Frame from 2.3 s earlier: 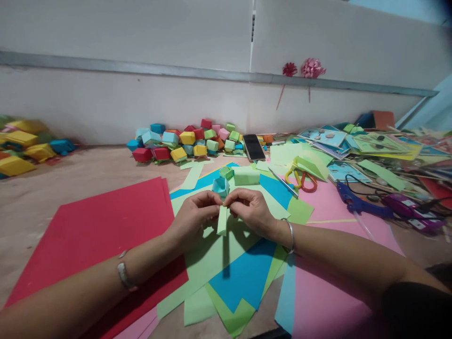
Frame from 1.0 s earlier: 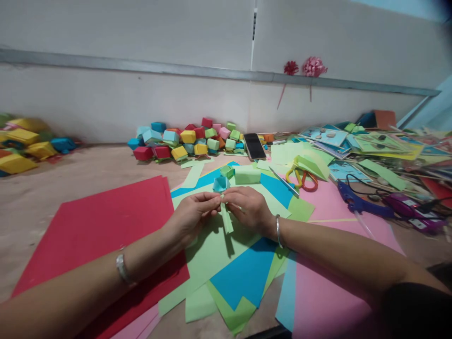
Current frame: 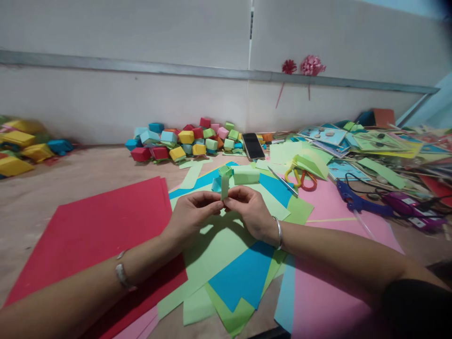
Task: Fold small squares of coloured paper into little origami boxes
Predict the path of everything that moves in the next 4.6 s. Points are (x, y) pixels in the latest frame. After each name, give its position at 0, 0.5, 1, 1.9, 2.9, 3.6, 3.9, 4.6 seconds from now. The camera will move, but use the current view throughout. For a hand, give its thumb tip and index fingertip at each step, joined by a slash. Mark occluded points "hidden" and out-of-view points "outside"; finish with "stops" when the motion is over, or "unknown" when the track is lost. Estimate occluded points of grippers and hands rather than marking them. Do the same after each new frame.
narrow green accordion paper strip: (225, 190) (225, 197) (219, 208) (221, 216) (223, 197) (221, 209) (220, 208) (224, 206)
left hand: (229, 203)/(223, 200) (227, 210)/(218, 206) (224, 205)/(218, 201) (230, 202)/(221, 204) (229, 209)/(221, 204) (223, 214)/(217, 206) (223, 212)/(216, 204) (231, 211)/(223, 207)
right hand: (220, 202)/(226, 198) (219, 208)/(227, 200) (225, 204)/(220, 205) (227, 203)/(224, 206) (217, 206)/(227, 201) (222, 208)/(225, 206) (226, 206)/(222, 207) (226, 206)/(226, 205)

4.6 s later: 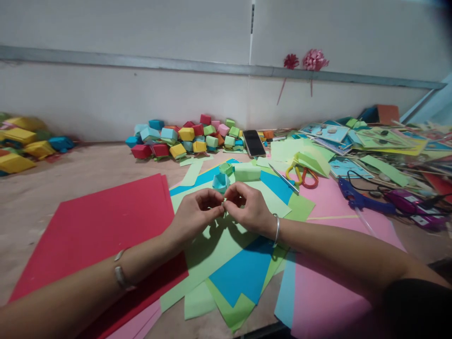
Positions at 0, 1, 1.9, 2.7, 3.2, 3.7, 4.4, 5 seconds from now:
narrow green accordion paper strip: (225, 203) (224, 197) (224, 201) (223, 200) (225, 197) (227, 200) (225, 193) (226, 184)
left hand: (231, 208)/(223, 204) (229, 198)/(222, 196) (228, 208)/(219, 202) (232, 203)/(220, 202) (232, 201)/(223, 198) (230, 204)/(220, 206) (228, 200)/(226, 185) (230, 198)/(221, 195)
right hand: (226, 203)/(227, 202) (223, 199)/(228, 200) (221, 206)/(228, 201) (222, 204)/(226, 200) (226, 197)/(226, 201) (224, 203)/(237, 212) (223, 187)/(230, 202) (228, 186)/(232, 174)

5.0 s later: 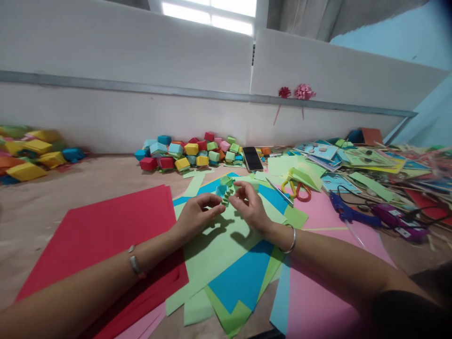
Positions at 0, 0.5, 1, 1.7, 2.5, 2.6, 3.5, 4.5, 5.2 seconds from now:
narrow green accordion paper strip: (228, 194) (243, 185) (259, 193) stops
small light green paper sheet: (247, 182) (247, 182) (247, 182) (219, 195) (239, 220) (239, 226) (236, 219) (239, 224) (242, 225)
left hand: (230, 208)/(222, 205) (223, 200)/(220, 198) (218, 201)/(220, 198) unknown
right hand: (228, 196)/(232, 186) (249, 178)/(248, 187) (264, 169)/(266, 174) (235, 193)/(230, 172) (244, 209)/(250, 204) (245, 215)/(251, 212) (251, 207)/(254, 215) (251, 215)/(257, 222) (263, 221)/(263, 227)

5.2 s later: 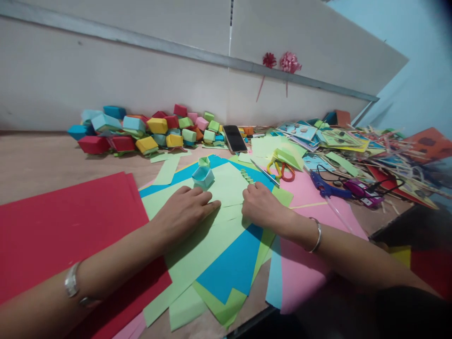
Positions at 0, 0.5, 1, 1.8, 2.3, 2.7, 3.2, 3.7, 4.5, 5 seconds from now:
small light green paper sheet: (229, 210) (228, 211) (226, 212) (227, 211) (221, 213) (221, 213) (216, 215) (224, 213) (217, 193) (218, 197)
left hand: (204, 206)/(216, 205) (206, 205)/(217, 205) (206, 207)/(218, 206) (209, 206)/(220, 202) (200, 207)/(202, 211) (193, 209)/(192, 221) (175, 200)/(179, 210) (208, 211)/(203, 210) (202, 182)/(195, 186) (203, 183)/(198, 197)
right hand: (250, 205)/(250, 210) (248, 195)/(245, 197) (238, 193)/(241, 200) (237, 200)/(240, 205) (240, 203)/(242, 208) (247, 204)/(247, 209) (246, 206)/(246, 211) (241, 194)/(237, 196) (234, 186)/(236, 188) (235, 186)/(238, 188)

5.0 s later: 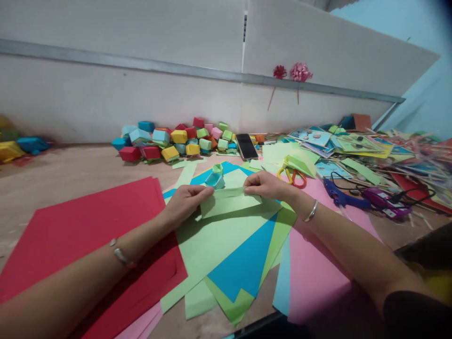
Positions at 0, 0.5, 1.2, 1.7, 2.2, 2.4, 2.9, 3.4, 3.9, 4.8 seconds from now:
small light green paper sheet: (229, 202) (227, 198) (228, 198) (235, 217) (229, 215) (226, 222) (226, 219) (230, 214) (232, 213) (234, 219)
left hand: (216, 188)/(212, 201) (213, 190)/(209, 199) (213, 191)/(209, 202) (234, 213)/(228, 219) (226, 213)/(216, 220) (228, 216)/(216, 225) (224, 215)/(214, 220) (221, 209)/(212, 217) (209, 213)/(212, 219) (210, 221)/(207, 233)
right hand: (245, 192)/(248, 194) (242, 189)/(249, 189) (246, 189)/(252, 190) (236, 209)/(239, 209) (245, 205)/(246, 201) (231, 211)/(231, 211) (261, 188)/(260, 193) (246, 203)/(248, 205) (251, 203)/(250, 209) (249, 213)/(255, 218)

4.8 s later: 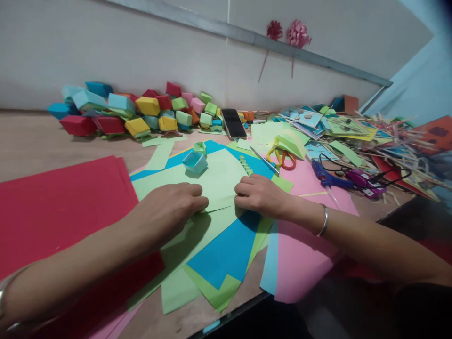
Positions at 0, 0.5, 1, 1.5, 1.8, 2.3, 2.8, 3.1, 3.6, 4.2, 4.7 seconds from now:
small light green paper sheet: (220, 203) (219, 205) (218, 204) (216, 206) (219, 205) (217, 204) (220, 193) (216, 194) (221, 216) (238, 207) (209, 187)
left hand: (191, 206)/(189, 219) (186, 207)/(188, 219) (182, 212)/(184, 228) unknown
right hand: (236, 196)/(242, 201) (237, 196)/(242, 203) (237, 196)/(244, 203) (239, 200)/(243, 206) (242, 201)/(241, 205) (243, 196)/(241, 202) (241, 190)/(243, 193) (240, 185)/(240, 185) (225, 204)/(223, 215) (261, 194)/(267, 198) (253, 175)/(257, 188)

